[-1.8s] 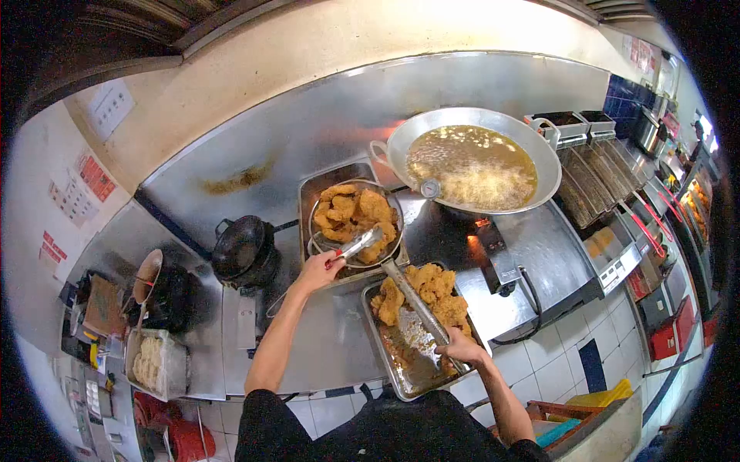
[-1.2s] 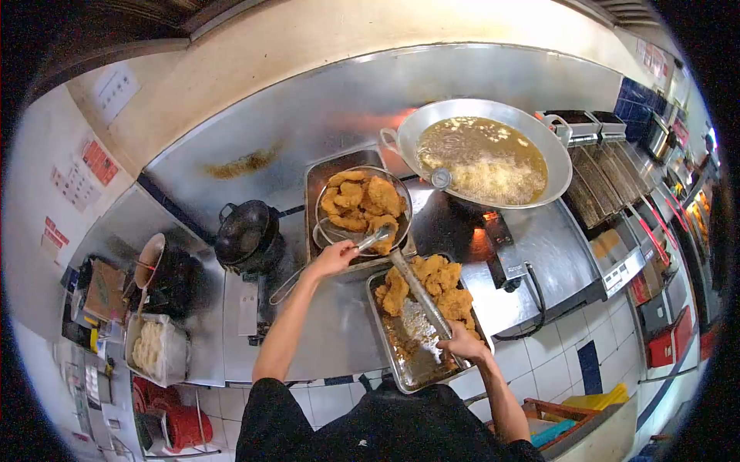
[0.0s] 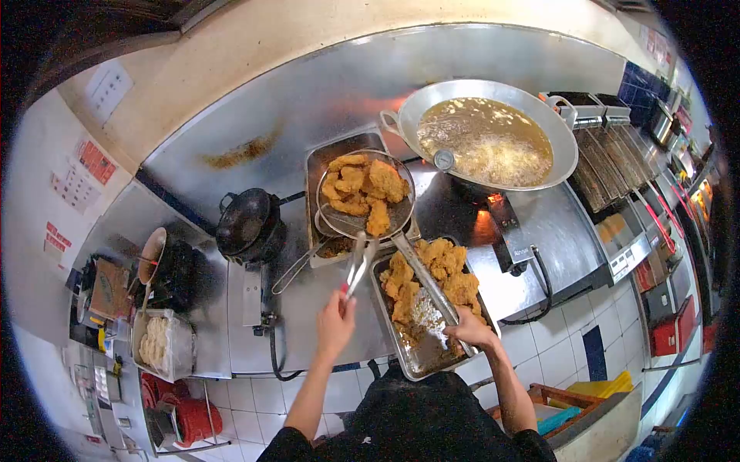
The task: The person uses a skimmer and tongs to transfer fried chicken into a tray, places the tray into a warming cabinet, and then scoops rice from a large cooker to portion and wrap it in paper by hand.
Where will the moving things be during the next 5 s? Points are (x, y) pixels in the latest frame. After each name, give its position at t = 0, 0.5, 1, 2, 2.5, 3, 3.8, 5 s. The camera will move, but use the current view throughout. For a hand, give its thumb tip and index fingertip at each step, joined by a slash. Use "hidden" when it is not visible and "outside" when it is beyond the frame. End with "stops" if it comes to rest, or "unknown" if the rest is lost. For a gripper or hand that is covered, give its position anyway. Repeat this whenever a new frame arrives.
metal tongs with red grip: (358, 264) (365, 227) (383, 309) (369, 220) (374, 209) (383, 201) (408, 328) (347, 204)
fried chicken piece: (378, 218) (381, 224) (396, 266) hidden hidden hidden hidden hidden
fried chicken piece: (387, 180) (388, 182) (390, 183) (387, 184) (387, 180) (391, 179) (420, 316) hidden
left hand: (356, 301)/(347, 301) (359, 233)/(359, 241) (366, 339)/(367, 338) (364, 239)/(363, 252) (380, 233)/(373, 241) (379, 222)/(379, 225) (391, 345)/(392, 334) (343, 216)/(350, 225)

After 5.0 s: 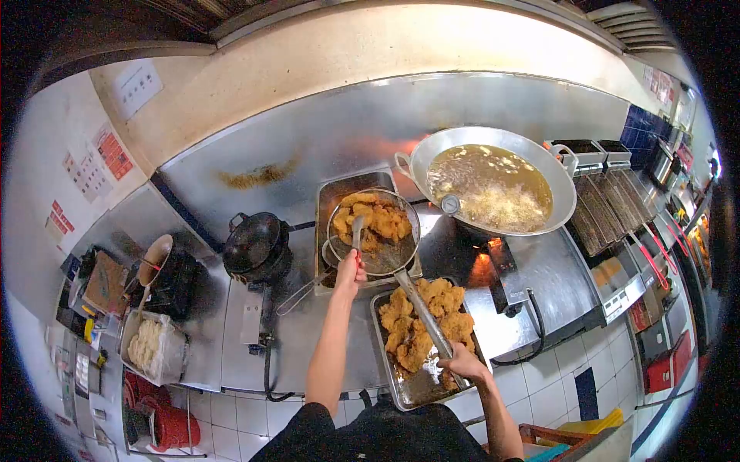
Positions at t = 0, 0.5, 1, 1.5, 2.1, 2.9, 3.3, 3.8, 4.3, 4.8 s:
metal tongs with red grip: (356, 238) (363, 272) (402, 382) (408, 386) (361, 303) (358, 236) (361, 307) (408, 365) (356, 297) (337, 265)
fried chicken piece: (363, 215) (370, 242) (419, 369) (412, 368) (412, 368) (412, 368) hidden hidden hidden hidden
fried chicken piece: hidden hidden (353, 221) (352, 222) (351, 222) (346, 220) (365, 284) (413, 382) (420, 381) (420, 381)
left hand: (352, 249)/(357, 258) (355, 301)/(355, 290) (381, 399)/(385, 388) (389, 399)/(387, 394) (348, 327)/(344, 336) (363, 251)/(363, 256) (347, 334)/(348, 328) (400, 364)/(402, 361) (339, 315)/(329, 321) (332, 282)/(322, 285)

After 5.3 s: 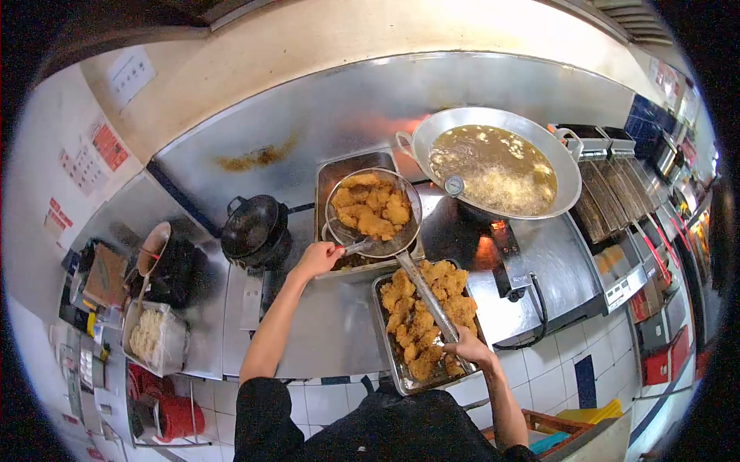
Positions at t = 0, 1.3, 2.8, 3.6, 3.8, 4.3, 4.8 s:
metal tongs with red grip: (355, 247) (391, 350) (357, 237) (370, 333) (393, 363) (377, 323) (362, 282)
fried chicken piece: (375, 226) (424, 356) hidden hidden hidden hidden hidden
fried chicken piece: hidden (364, 218) (360, 214) (404, 312) (426, 361) (424, 376) (424, 374)
left hand: (343, 250)/(329, 256) (370, 355)/(377, 349) (357, 246)/(349, 247) (341, 344)/(347, 335) (368, 369)/(375, 360) (410, 363)/(416, 358) (348, 301)/(340, 303)

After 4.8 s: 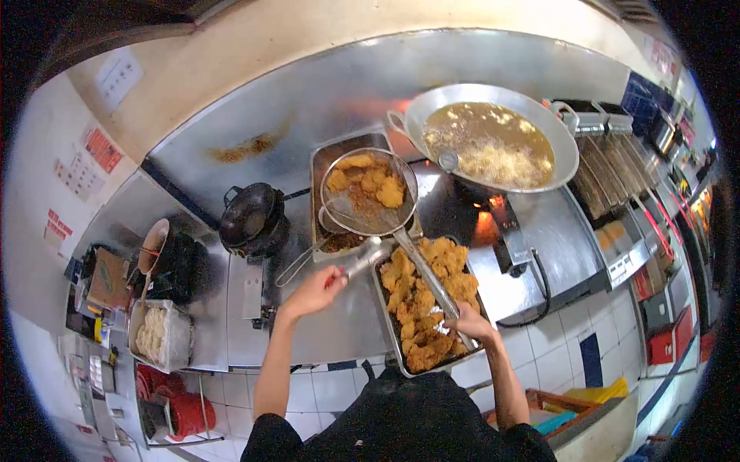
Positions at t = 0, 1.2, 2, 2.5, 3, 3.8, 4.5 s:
metal tongs with red grip: (360, 261) (390, 215) (392, 221) (393, 208) (385, 253) (357, 238) (354, 177)
fried chicken piece: (391, 193) (396, 187) (395, 191) (397, 190) (401, 225) (422, 312) (422, 312)
left hand: (345, 281)/(338, 284) (391, 222)/(400, 232) (390, 225)/(398, 236) (394, 218)/(399, 229) (374, 276)/(379, 278) (352, 258)/(345, 265) (350, 185)/(357, 197)
right hand: (446, 325)/(441, 309) (439, 327)/(444, 324) (440, 329)/(440, 319) stops

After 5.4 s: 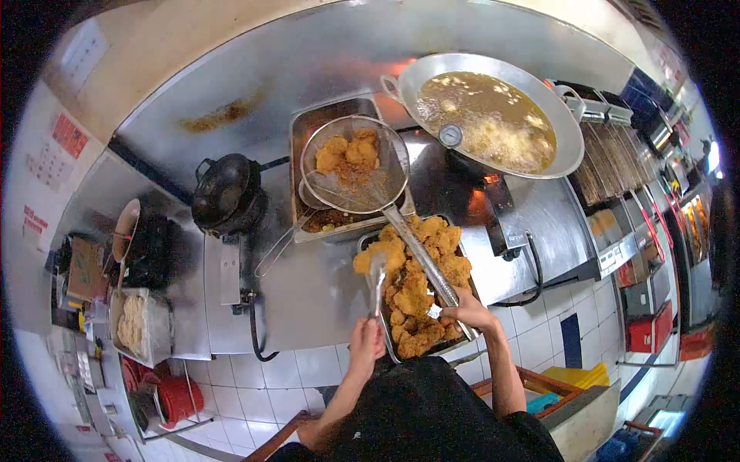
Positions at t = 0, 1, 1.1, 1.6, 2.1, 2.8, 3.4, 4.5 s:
metal tongs with red grip: (377, 289) (321, 161) (326, 164) (335, 230) (408, 313) (334, 168) (359, 166) (368, 187)
fried chicken piece: (332, 154) (338, 150) (339, 150) (357, 202) (421, 300) hidden hidden hidden
fried chicken piece: (362, 150) (369, 150) (370, 150) (373, 153) (369, 154) (372, 154) (383, 163) (371, 162)
left hand: (376, 320)/(378, 326) (321, 178)/(312, 184) (323, 177)/(316, 177) (321, 263)/(323, 252) (389, 337)/(389, 326) (331, 179)/(324, 195) (341, 179)/(337, 190) (365, 205)/(371, 206)

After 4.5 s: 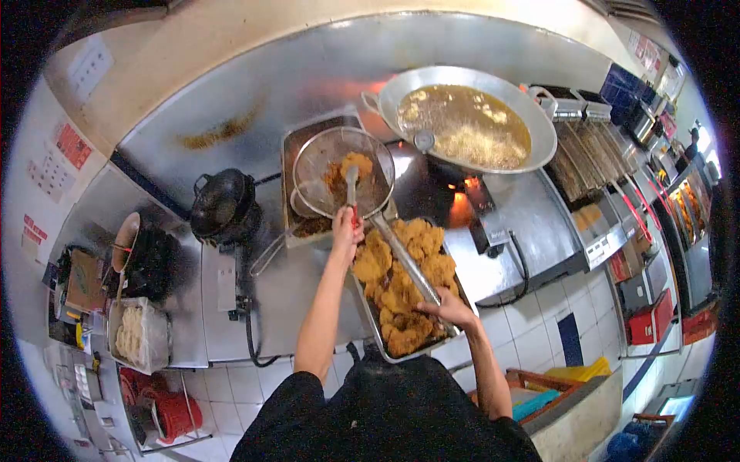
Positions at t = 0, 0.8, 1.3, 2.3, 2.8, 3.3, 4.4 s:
large wire mesh skimmer: (351, 187) (340, 169) (321, 158) (315, 151) (316, 166) (312, 161) (309, 154)
metal tongs with red grip: (351, 192) (362, 285) (344, 197) (308, 211) (299, 236) (321, 200) (306, 161)
fried chicken piece: (354, 169) (367, 271) hidden hidden hidden hidden hidden
left hand: (349, 208)/(355, 209) (350, 307)/(347, 298) (345, 222)/(338, 208) (310, 248)/(302, 231) (301, 269)/(293, 253) (329, 219)/(322, 205) (288, 244)/(305, 251)
right hand: (419, 308)/(428, 306) (412, 290)/(415, 283) (378, 295)/(389, 284) (379, 299)/(387, 288) (386, 307)/(398, 287) (370, 305)/(379, 292) (344, 254)/(349, 258)

